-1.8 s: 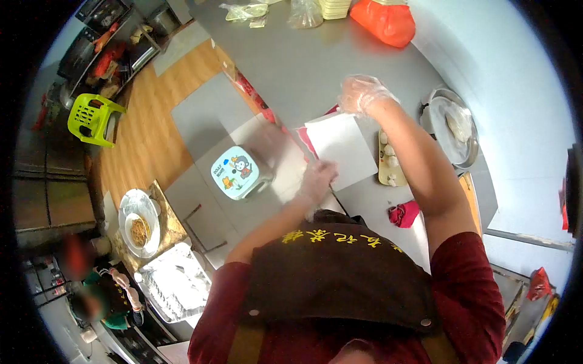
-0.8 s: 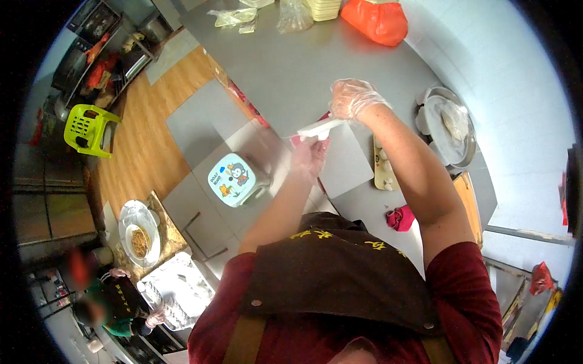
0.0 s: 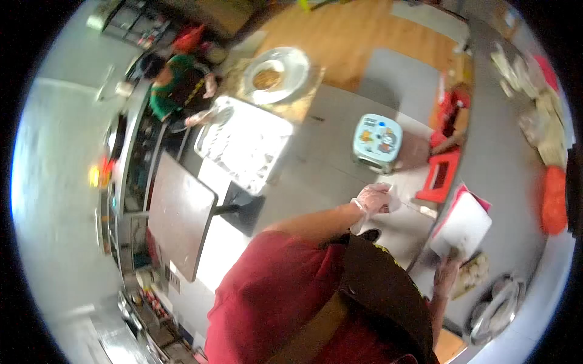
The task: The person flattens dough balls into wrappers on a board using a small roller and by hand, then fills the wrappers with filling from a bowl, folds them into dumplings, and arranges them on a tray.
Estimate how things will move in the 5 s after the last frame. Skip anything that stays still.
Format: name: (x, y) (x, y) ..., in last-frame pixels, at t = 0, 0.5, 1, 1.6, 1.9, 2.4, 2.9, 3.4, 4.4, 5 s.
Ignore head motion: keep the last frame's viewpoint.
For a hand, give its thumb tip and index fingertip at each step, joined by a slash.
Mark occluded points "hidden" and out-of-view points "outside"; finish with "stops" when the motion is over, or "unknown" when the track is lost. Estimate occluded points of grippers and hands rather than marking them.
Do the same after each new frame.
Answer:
white dough piece: (390, 198) (261, 163) (190, 142) hidden hidden hidden hidden hidden hidden hidden
left hand: (393, 195)/(394, 190) (270, 163)/(267, 156) (197, 142)/(198, 141) (190, 152)/(188, 155) (207, 132)/(207, 132) (354, 189)/(356, 187) (421, 236)/(424, 232) (461, 271)/(470, 262) (462, 224)/(472, 219) (464, 247)/(478, 243)
right hand: (446, 254)/(461, 246) (397, 197)/(409, 185) (314, 163)/(322, 152) (313, 174)/(313, 165) (313, 190)/(318, 186) (449, 279)/(454, 279) (466, 278)/(468, 281) (463, 274)/(463, 274) (449, 254)/(453, 259) (446, 252)/(450, 250)

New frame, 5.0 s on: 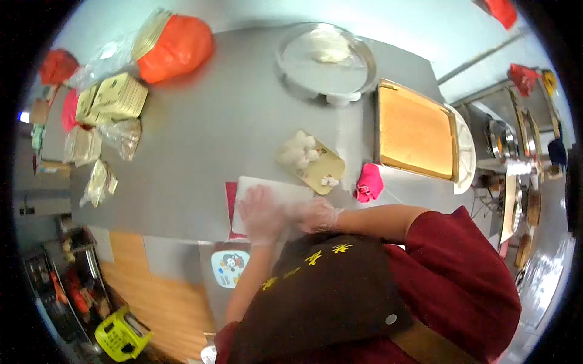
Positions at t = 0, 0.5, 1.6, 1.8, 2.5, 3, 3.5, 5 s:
cleaver with wooden handle: (290, 210) (286, 211) (257, 223) (230, 230) (238, 234) (239, 238) (250, 225) hidden
white dough piece: hidden hidden (254, 235) (254, 235) (260, 224) (251, 225) (277, 279) outside
left hand: (281, 206)/(269, 188) (267, 207)/(256, 194) (312, 241)/(306, 231) (287, 239)/(277, 231) (251, 219)/(247, 221) (248, 212)/(245, 212) (267, 265)/(263, 261) outside
right hand: (297, 224)/(293, 216) (297, 226)/(298, 215) (261, 225)/(260, 210) (224, 212)/(223, 201) (221, 213)/(222, 206) (223, 217)/(223, 212) (262, 212)/(262, 196) (287, 325)/(285, 321)

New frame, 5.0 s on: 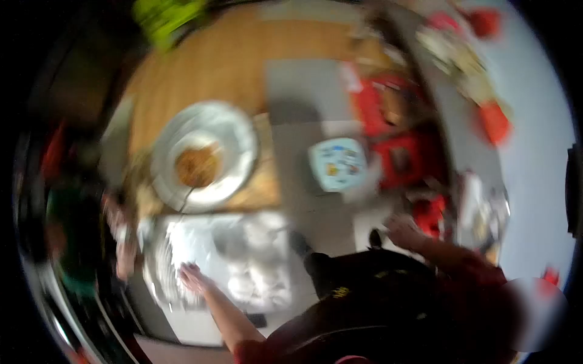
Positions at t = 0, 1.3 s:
left hand: (181, 265)/(185, 263) (485, 208)/(479, 205)
right hand: (389, 233)/(389, 228) (489, 210)/(485, 210)

